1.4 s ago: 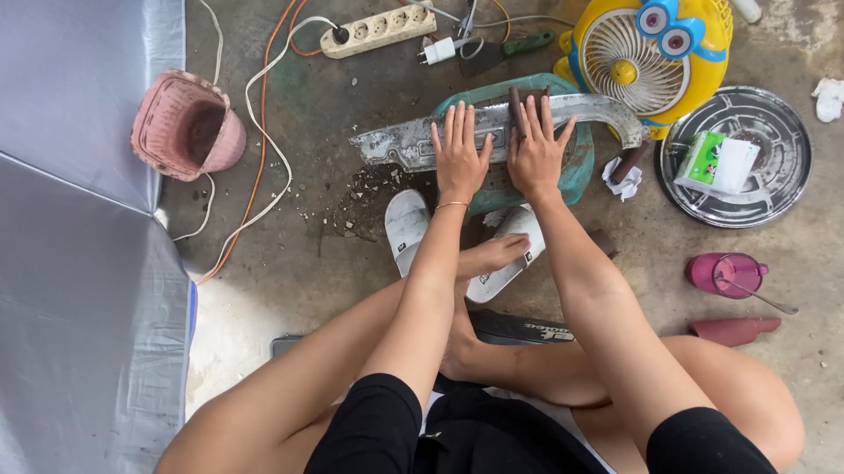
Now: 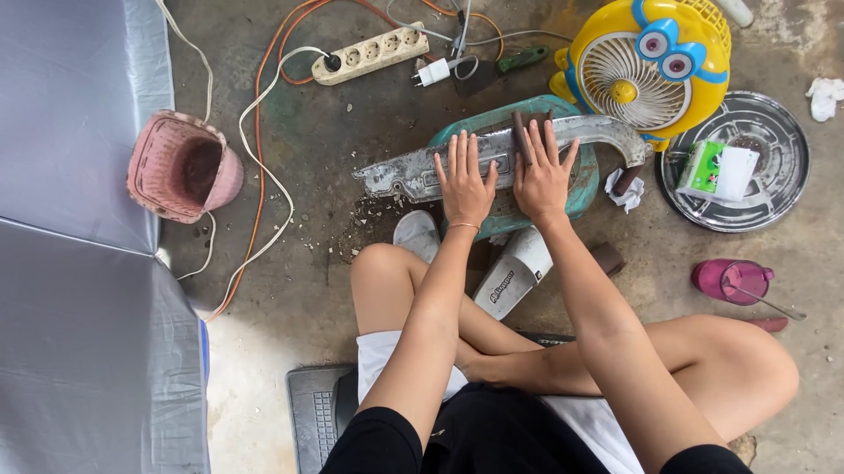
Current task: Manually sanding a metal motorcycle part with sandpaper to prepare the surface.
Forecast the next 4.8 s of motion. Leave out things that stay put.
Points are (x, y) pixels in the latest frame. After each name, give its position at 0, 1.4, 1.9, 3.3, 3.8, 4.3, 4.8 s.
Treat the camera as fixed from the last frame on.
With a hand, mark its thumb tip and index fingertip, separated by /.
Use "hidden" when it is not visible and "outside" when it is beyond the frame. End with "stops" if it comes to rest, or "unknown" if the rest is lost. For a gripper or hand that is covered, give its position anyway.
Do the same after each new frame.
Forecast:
brown folded sandpaper: (531, 134) (535, 135) (536, 135) (541, 136) (552, 133) (552, 133) (530, 137)
right hand: (518, 154)/(522, 127) (521, 156)/(524, 128) (521, 155)/(524, 127) (508, 159)/(529, 128) (516, 156)/(545, 127) (515, 157)/(542, 128) (505, 165)/(518, 134)

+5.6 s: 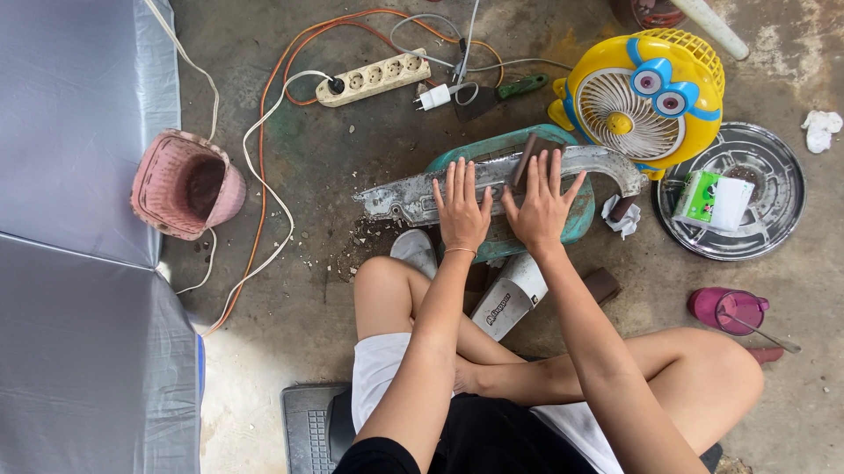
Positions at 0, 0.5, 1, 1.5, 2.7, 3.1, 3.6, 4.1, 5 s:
brown folded sandpaper: (535, 162) (523, 165) (516, 169) (517, 165) (593, 144) (527, 159) (610, 147) (519, 161) (521, 164)
right hand: (507, 184)/(531, 155) (497, 192)/(514, 161) (492, 198)/(505, 168) (495, 196)/(507, 166) (561, 158)/(593, 136) (500, 187)/(516, 152) (579, 146)/(609, 134) (484, 172)/(522, 152) (482, 175)/(520, 156)

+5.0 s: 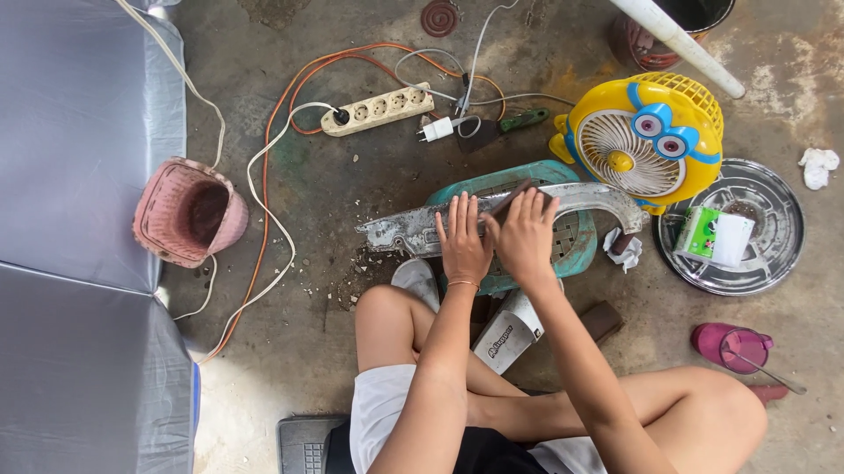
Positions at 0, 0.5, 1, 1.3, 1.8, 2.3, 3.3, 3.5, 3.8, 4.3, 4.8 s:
brown folded sandpaper: (520, 203) (585, 186) (537, 199) (561, 194) (587, 191) (540, 198) (537, 197) (590, 184) (606, 183) (526, 200) (612, 186)
right hand: (481, 213)/(519, 195) (547, 186)/(584, 179) (491, 209)/(531, 193) (525, 200)/(557, 186) (544, 193)/(585, 185) (506, 211)/(536, 193) (504, 209)/(532, 190) (557, 185)/(584, 177) (572, 180)/(601, 177) (495, 212)/(518, 191) (580, 183)/(609, 178)

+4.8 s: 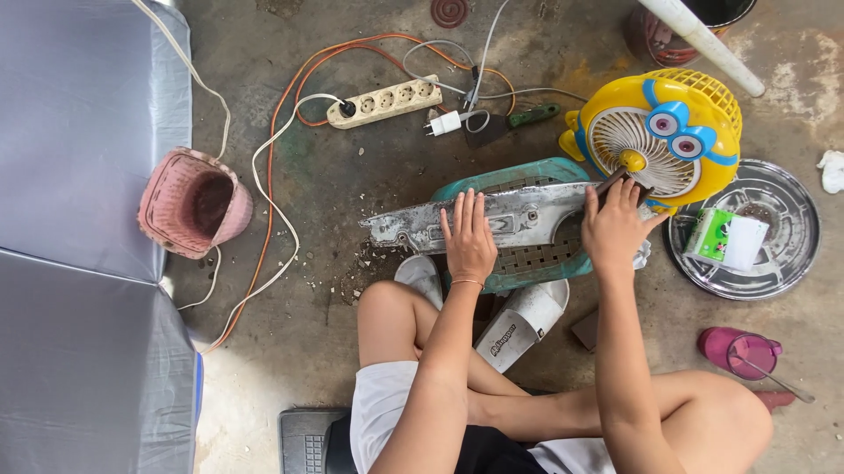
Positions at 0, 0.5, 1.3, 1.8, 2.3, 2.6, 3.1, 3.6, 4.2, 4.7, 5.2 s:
brown folded sandpaper: (622, 188) (528, 205) (586, 188) (550, 197) (594, 196) (523, 207) (630, 188) (537, 200) (620, 188) (548, 198) (623, 187)
right hand: (589, 185)/(619, 179) (500, 215)/(519, 195) (556, 187)/(583, 178) (520, 206)/(542, 188) (562, 195)/(596, 185) (491, 222)/(510, 198) (606, 183)/(622, 178) (510, 208)/(523, 189) (590, 181)/(610, 176) (522, 204)/(535, 186) (594, 184)/(614, 177)

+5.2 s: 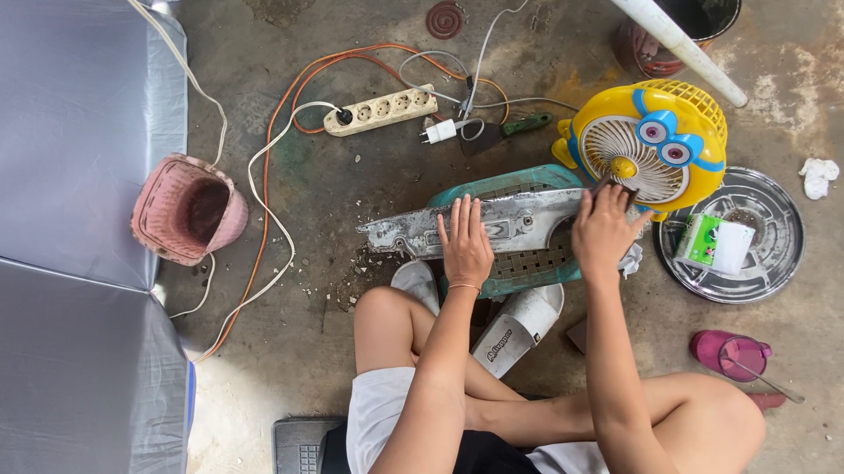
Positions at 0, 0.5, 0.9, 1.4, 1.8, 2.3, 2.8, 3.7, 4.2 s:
brown folded sandpaper: (612, 194) (529, 205) (618, 195) (535, 205) (536, 204) (613, 192) (516, 202) (592, 192) (528, 201)
right hand: (585, 191)/(603, 185) (511, 215)/(515, 200) (610, 191)/(618, 183) (512, 209)/(521, 197) (517, 206)/(524, 191) (593, 189)/(606, 181) (493, 206)/(503, 189) (571, 190)/(583, 181) (508, 205)/(514, 194)

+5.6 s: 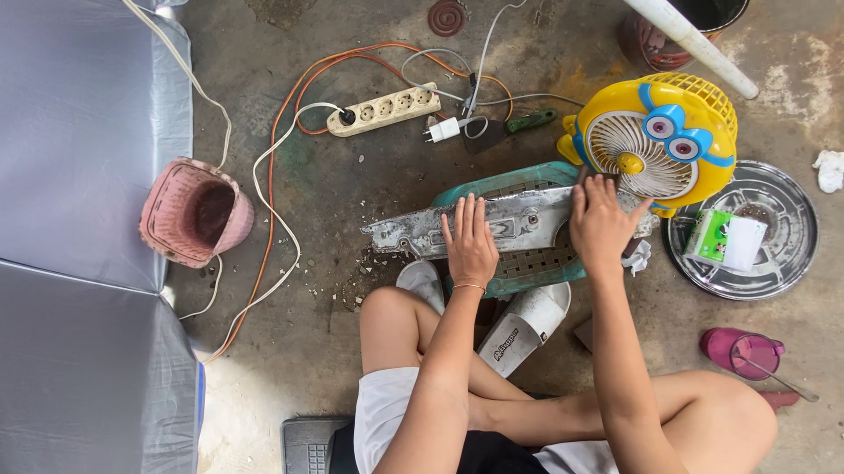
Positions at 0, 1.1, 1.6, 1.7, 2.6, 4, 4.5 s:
brown folded sandpaper: (597, 187) (597, 190) (516, 217) (518, 216) (539, 216) (524, 209) (523, 210)
right hand: (577, 184)/(587, 177) (573, 190)/(591, 179) (486, 226)/(504, 207) (492, 226)/(508, 206) (504, 228)/(532, 209) (481, 221)/(519, 203) (478, 221)/(519, 204)

